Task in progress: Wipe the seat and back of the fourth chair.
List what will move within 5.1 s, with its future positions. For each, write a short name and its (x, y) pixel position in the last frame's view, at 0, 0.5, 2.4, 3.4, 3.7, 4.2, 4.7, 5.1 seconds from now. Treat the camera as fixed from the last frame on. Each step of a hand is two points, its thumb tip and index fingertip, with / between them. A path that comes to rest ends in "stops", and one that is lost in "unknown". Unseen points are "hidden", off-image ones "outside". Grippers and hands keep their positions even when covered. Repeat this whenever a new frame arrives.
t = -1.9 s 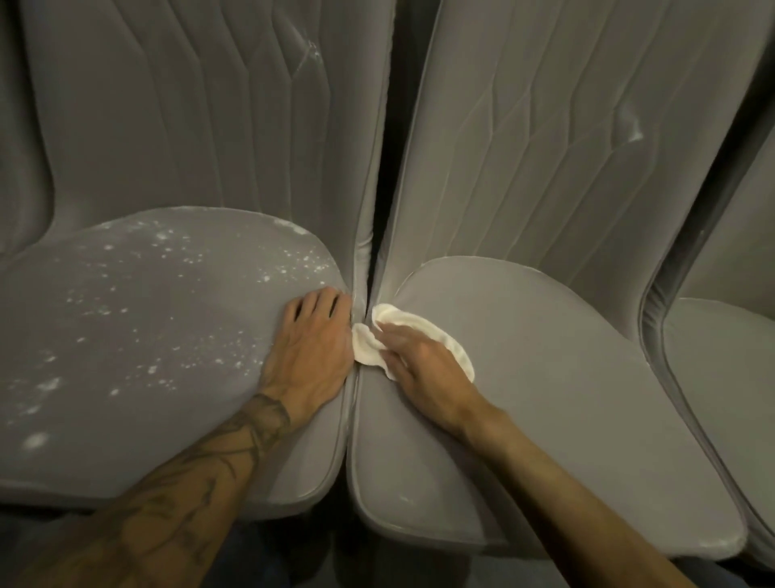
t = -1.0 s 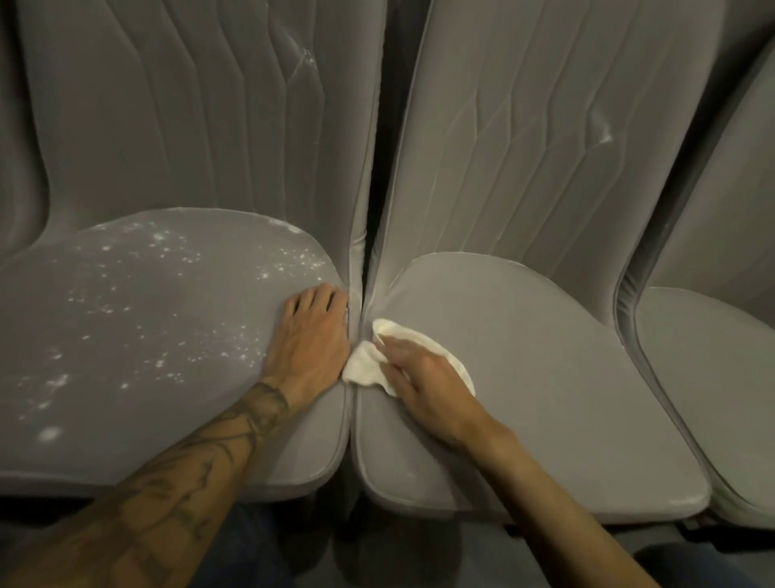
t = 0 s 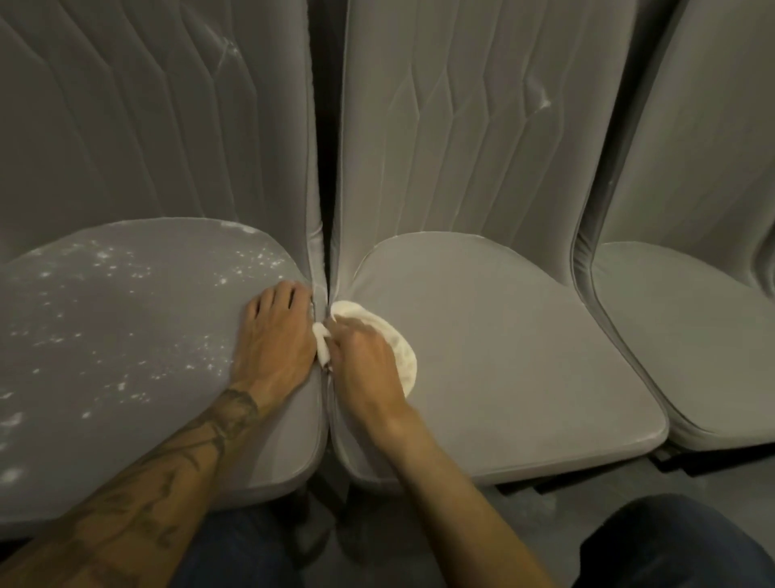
white cleaning cloth: (367, 343) (369, 419) (649, 395) (541, 265) (543, 274) (497, 246) (470, 239) (416, 245)
left hand: (304, 325)/(305, 303) (302, 315)/(305, 305) (313, 312)/(301, 295) (328, 312)/(305, 315) (331, 316)/(314, 318) (333, 311)/(312, 307) (327, 259)/(323, 274) (336, 256)/(323, 263)
right hand: (336, 337)/(331, 343) (323, 431)/(319, 404) (642, 373)/(634, 369) (527, 250)/(521, 266) (534, 268)/(531, 264) (488, 240)/(487, 234) (456, 235)/(444, 226) (405, 247)/(398, 248)

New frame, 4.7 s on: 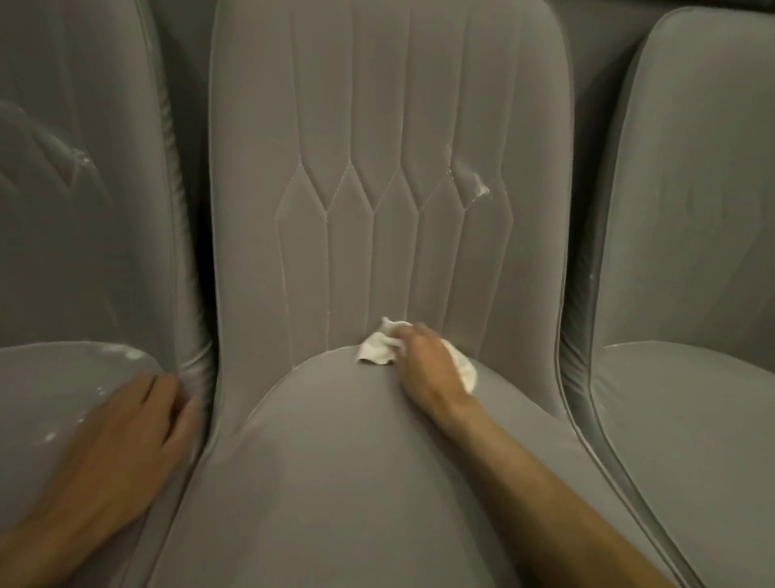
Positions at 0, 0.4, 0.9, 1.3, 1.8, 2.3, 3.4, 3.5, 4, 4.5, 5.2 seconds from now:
white cleaning cloth: (417, 352) (341, 365) (329, 375) (285, 412) (261, 441) (383, 409) (218, 568) (242, 563) (468, 207) (510, 47) (502, 126)
left hand: (191, 399)/(172, 425) (204, 394)/(177, 407) (184, 392)/(178, 405) (180, 384)/(189, 398) (191, 393)/(181, 405) (188, 392)/(175, 405) (192, 386)/(177, 404) (212, 371)/(200, 386) (251, 205)/(227, 171) (262, 124)/(237, 90) (261, 131)/(235, 89)
right hand: (397, 348)/(384, 335) (324, 368)/(318, 369) (302, 373)/(292, 379) (271, 419)/(252, 419) (240, 446)/(225, 435) (376, 410)/(332, 422) (181, 584)/(170, 569) (223, 540)/(213, 531) (456, 172)/(455, 172) (487, 30)/(492, 9) (467, 111)/(479, 107)

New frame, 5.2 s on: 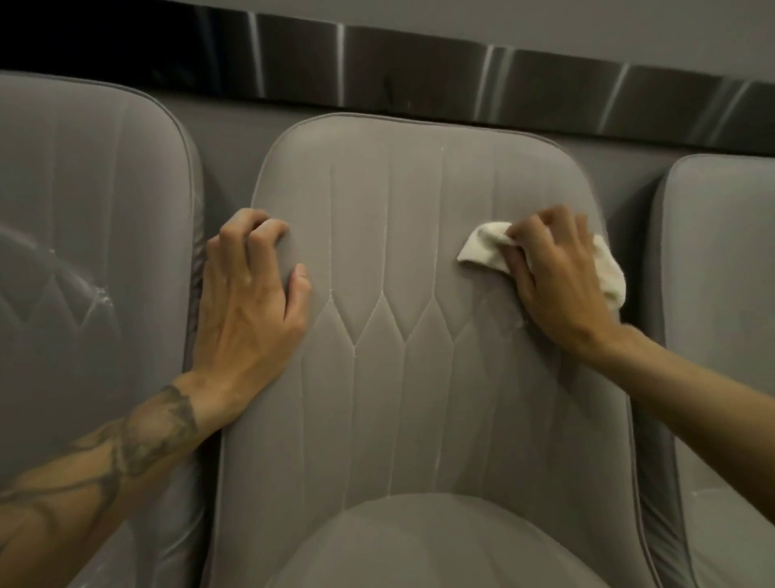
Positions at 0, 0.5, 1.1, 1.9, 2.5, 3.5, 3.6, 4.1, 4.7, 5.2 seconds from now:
white cleaning cloth: (542, 258) (545, 275) (549, 251) (539, 370) (545, 251) (557, 397) (559, 372) (536, 413) (515, 245) (498, 181)
right hand: (504, 244)/(515, 240) (505, 267)/(516, 262) (508, 245)/(520, 238) (505, 382)/(504, 374) (508, 244)/(518, 231) (520, 405)/(518, 397) (518, 377)/(518, 366) (496, 425)/(492, 417) (477, 235)/(486, 222) (467, 155)/(475, 143)

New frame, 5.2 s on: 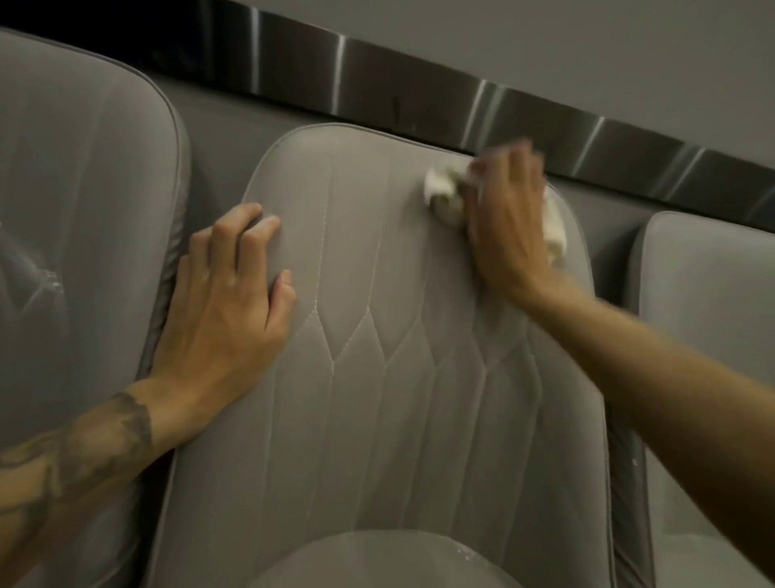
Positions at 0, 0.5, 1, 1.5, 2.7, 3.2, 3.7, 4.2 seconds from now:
white cleaning cloth: (495, 212) (446, 329) (436, 379) (448, 319) (438, 268) (417, 271) (404, 257) (372, 354)
right hand: (468, 182)/(475, 172) (423, 334)/(425, 323) (407, 391)/(405, 378) (409, 315)/(425, 316) (408, 254)/(423, 261) (378, 255)/(396, 268) (362, 245)/(380, 258) (336, 362)/(347, 362)

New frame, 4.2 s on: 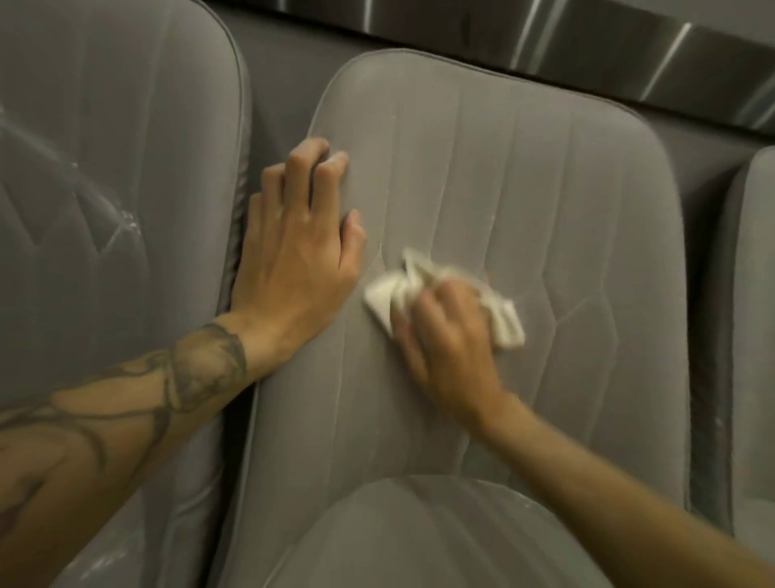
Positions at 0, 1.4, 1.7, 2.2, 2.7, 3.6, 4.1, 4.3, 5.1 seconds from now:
white cleaning cloth: (441, 301) (451, 291) (440, 344) (434, 233) (373, 158) (305, 342) (271, 373) (279, 493) (387, 552)
left hand: (349, 217)/(335, 166) (349, 212)/(334, 160) (348, 214)/(334, 162) (337, 209)/(335, 164) (248, 205)/(239, 144) (239, 202)/(236, 137) (235, 202)/(234, 138) (237, 202)/(234, 137) (250, 374)/(231, 305)
right hand: (405, 308)/(414, 309) (415, 287)/(427, 289) (401, 355)/(409, 351) (390, 227)/(408, 236) (327, 136)/(349, 150) (286, 360)/(297, 358) (269, 377)/(290, 380) (272, 492)/(288, 485) (340, 540)/(348, 514)

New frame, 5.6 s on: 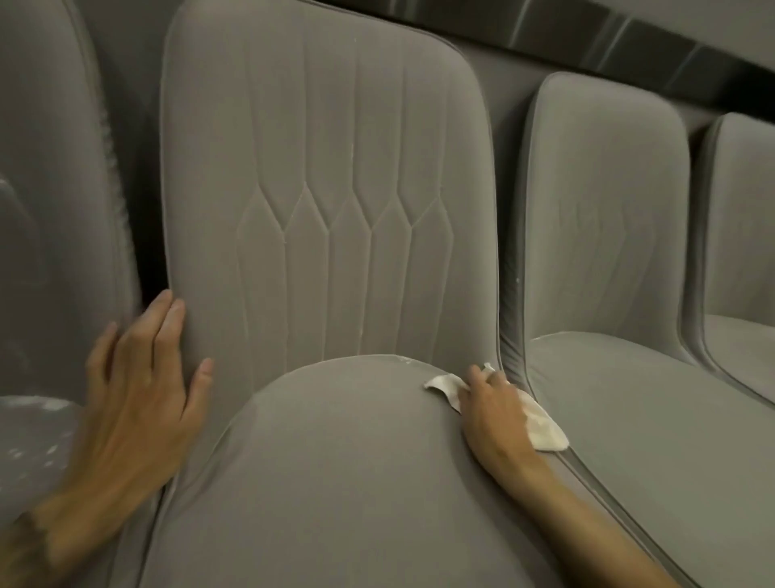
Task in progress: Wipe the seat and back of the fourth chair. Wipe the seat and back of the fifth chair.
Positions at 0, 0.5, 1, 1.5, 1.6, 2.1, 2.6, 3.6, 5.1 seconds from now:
white cleaning cloth: (500, 407) (426, 375) (377, 363) (274, 420) (292, 397) (214, 481) (221, 453) (24, 527) outside
left hand: (203, 359)/(173, 299) (202, 363)/(178, 300) (197, 363)/(178, 301) (181, 385)/(174, 318) (142, 430)/(148, 357) outside outside outside outside
right hand: (472, 392)/(470, 389) (412, 365)/(406, 352) (365, 354)/(357, 340) (245, 427)/(243, 425) (262, 395)/(266, 393) (179, 471)/(191, 464) (189, 439)/(218, 419) outside/(5, 513) outside

